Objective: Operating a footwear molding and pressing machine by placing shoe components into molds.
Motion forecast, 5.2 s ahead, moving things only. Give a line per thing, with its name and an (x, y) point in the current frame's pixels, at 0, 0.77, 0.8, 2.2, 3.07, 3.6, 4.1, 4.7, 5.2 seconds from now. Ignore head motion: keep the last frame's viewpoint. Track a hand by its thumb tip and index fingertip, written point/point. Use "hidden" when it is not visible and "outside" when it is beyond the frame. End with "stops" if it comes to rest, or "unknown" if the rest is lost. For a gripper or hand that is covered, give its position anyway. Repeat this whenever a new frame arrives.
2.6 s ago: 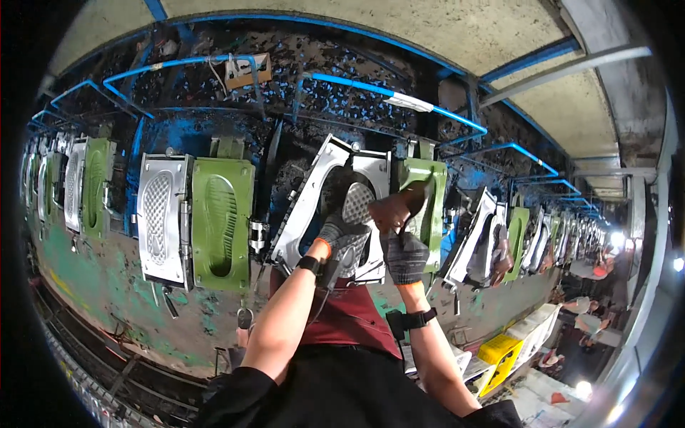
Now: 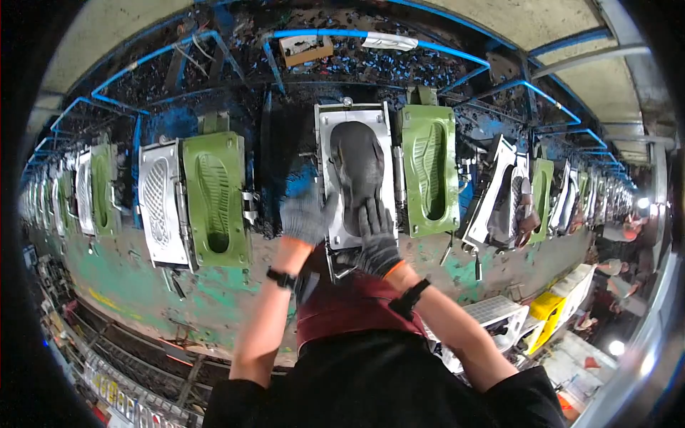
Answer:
brown shoe upper with black insole: (356, 171) (360, 148) (357, 147) (370, 180) stops
brown shoe upper with black insole: (527, 214) (527, 214) (527, 214) (527, 214) (529, 207) (519, 165) (481, 192) (508, 208) (507, 193)
silver textured shoe last: (515, 201) (515, 201) (515, 201) (515, 201) (515, 201) (493, 221) (493, 238) hidden hidden
silver hinged mold frame: (355, 179) (363, 159) (360, 159) (374, 181) (407, 184) stops
left hand: (341, 197)/(325, 183) (387, 181)/(372, 142) (386, 180)/(370, 141) (368, 209)/(346, 204) (527, 236)/(521, 225) (501, 213)/(495, 198) (482, 217)/(473, 209) (495, 193)/(489, 190) (490, 216)/(484, 208)
right hand: (346, 246)/(365, 202) (355, 264)/(365, 224) (354, 264)/(364, 224) (402, 272)/(399, 258) (526, 229)/(525, 230) (513, 189)/(511, 192) (469, 239)/(464, 237) (510, 205)/(509, 205) (506, 204)/(502, 199)

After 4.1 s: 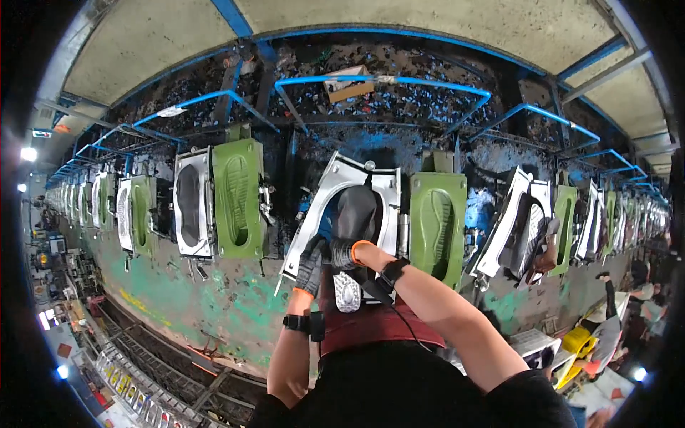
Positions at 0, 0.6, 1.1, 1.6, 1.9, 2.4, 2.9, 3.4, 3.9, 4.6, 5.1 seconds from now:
brown shoe upper with black insole: (355, 216) (376, 239) (380, 219) (381, 230) (379, 234) (391, 227) (388, 232) (388, 236) (404, 236) stops
brown shoe upper with black insole: (544, 248) (544, 248) (544, 248) (544, 248) (544, 248) (544, 248) (544, 248) (544, 248) (544, 248) (555, 254) (562, 218)
silver textured shoe last: (529, 235) (529, 235) (529, 235) (529, 235) (529, 235) (529, 235) (529, 235) (529, 235) (529, 235) (529, 235) (520, 247)
silver hinged mold frame: (345, 227) (345, 227) (345, 227) (366, 224) (378, 235) (387, 233) (384, 235) (385, 233) (399, 229) (424, 239) (424, 239)
left hand: (326, 243)/(327, 233) (366, 218)/(365, 214) (364, 247)/(360, 236) (328, 296)/(306, 256) (361, 290)/(347, 261) (411, 222)/(408, 197) (410, 236)/(401, 198) (401, 212)/(394, 187) (350, 232)/(354, 232) (538, 295)/(542, 289) (536, 244)/(528, 230)
right hand: (354, 273)/(353, 269) (387, 236)/(393, 237) (368, 233)/(366, 225) (371, 245)/(361, 224) (375, 249)/(372, 220) (361, 308)/(376, 279) (361, 320)/(371, 292) (379, 319)/(376, 306) (381, 313)/(371, 296) (530, 292)/(541, 283) (563, 238)/(560, 239)

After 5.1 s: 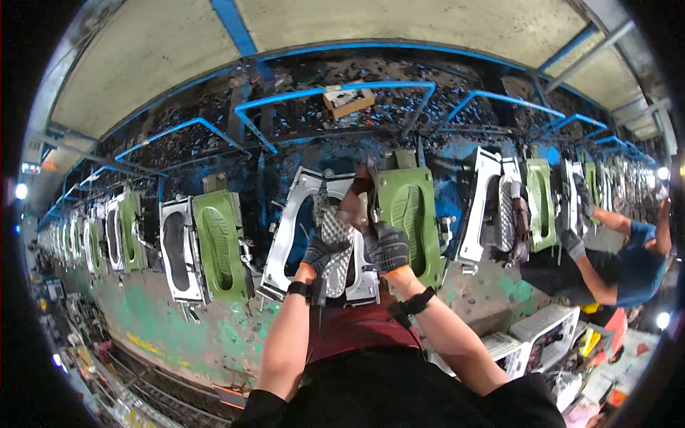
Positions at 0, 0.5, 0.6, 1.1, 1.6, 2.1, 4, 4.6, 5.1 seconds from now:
brown shoe upper with black insole: (359, 200) (318, 262) (321, 261) (348, 229) (346, 227) (347, 242) (339, 237) stops
silver hinged mold frame: (319, 238) (319, 238) (319, 238) (319, 238) (332, 232) (346, 240) (340, 241) (341, 236) (356, 235)
left hand: (349, 239)/(342, 225) (304, 259)/(303, 251) (304, 250)/(304, 244) (335, 213)/(331, 207) (337, 282)/(333, 269) (323, 312)/(306, 279) (285, 258)/(292, 250) (357, 275)/(347, 264) (517, 263)/(517, 257)
right hand: (371, 224)/(377, 227) (325, 274)/(328, 261) (328, 256)/(336, 251) (366, 234)/(372, 235) (325, 254)/(319, 249) (346, 254)/(329, 235) (360, 317)/(347, 305) (434, 302)/(434, 290) (521, 244)/(523, 240)

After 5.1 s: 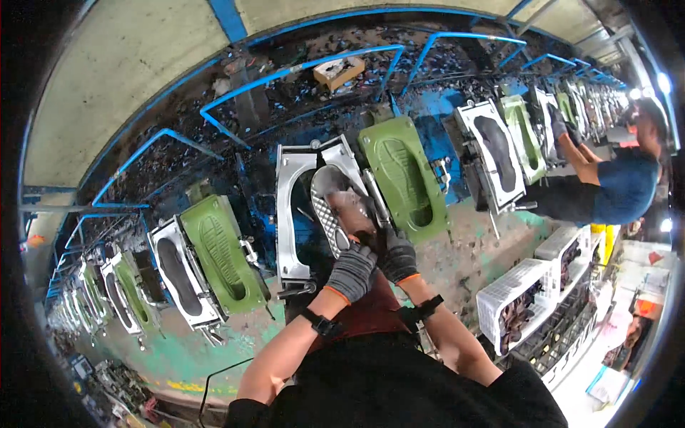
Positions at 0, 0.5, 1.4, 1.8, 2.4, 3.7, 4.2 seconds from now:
brown shoe upper with black insole: (355, 217) (351, 161) (335, 221) (337, 210) (340, 209) (336, 207) (335, 207)
silver hinged mold frame: (321, 212) (321, 212) (321, 212) (321, 212) (334, 209) stops
left hand: (370, 265)/(369, 256) (307, 192)/(321, 179) (319, 209)/(318, 206) (328, 227)/(318, 219) (330, 296)/(299, 270) (362, 188)/(339, 164) (361, 186)/(344, 164)
right hand: (380, 236)/(387, 227) (371, 184)/(379, 182) (340, 213)/(347, 208) (354, 219)/(357, 213) (340, 229)/(323, 216) (364, 299)/(361, 254) (366, 297)/(365, 254)

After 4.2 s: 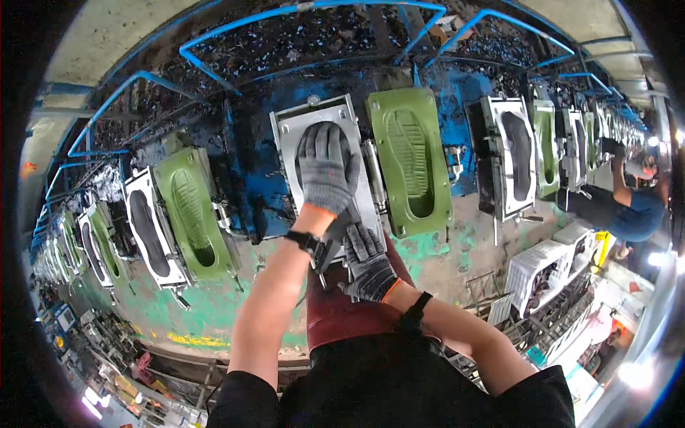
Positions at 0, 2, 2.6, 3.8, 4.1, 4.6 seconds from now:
brown shoe upper with black insole: (324, 177) (512, 167) (512, 167) hidden hidden hidden
silver hinged mold frame: (326, 180) (512, 171) (512, 171) hidden hidden hidden
left hand: (357, 159)/(341, 130) (318, 231)/(307, 224) (546, 263)/(540, 260) (607, 207)/(605, 206) (633, 172)/(633, 170) (631, 156)/(629, 153)
right hand: (343, 286)/(349, 238) (472, 285)/(471, 285) (524, 295)/(521, 296) (604, 242)/(602, 243) (623, 200)/(621, 203) (628, 162)/(628, 162)

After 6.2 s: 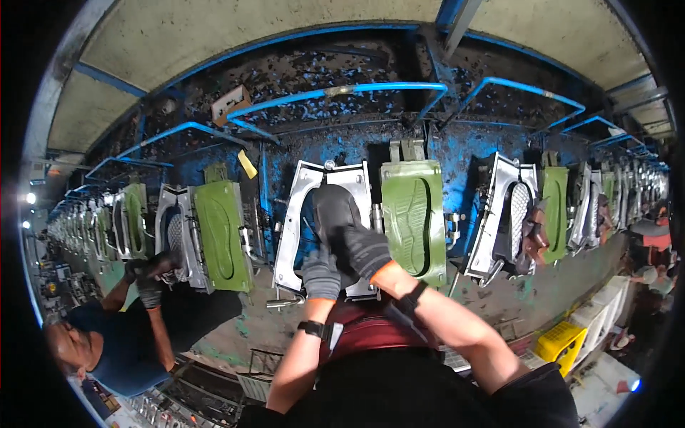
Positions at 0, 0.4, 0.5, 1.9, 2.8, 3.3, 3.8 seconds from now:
brown shoe upper with black insole: (337, 227) (336, 237) (328, 240) (336, 230) (336, 238) stops
brown shoe upper with black insole: (533, 238) (533, 238) (533, 238) (533, 238) (533, 238) (533, 238) (546, 221)
silver hinged mold frame: (326, 228) (325, 231) (321, 234) (338, 234) (344, 235) (329, 235) (329, 235)
left hand: (334, 258)/(323, 244) (300, 282)/(286, 268) (311, 291)/(303, 281) (369, 237)/(347, 203) (302, 248)/(302, 250) (408, 286)/(396, 280) (544, 248)/(545, 242)
right hand: (338, 248)/(336, 240) (319, 243)/(315, 237) (330, 244)/(323, 234) (337, 321)/(345, 288) (360, 319)/(356, 305) (482, 299)/(482, 295) (529, 252)/(530, 252)

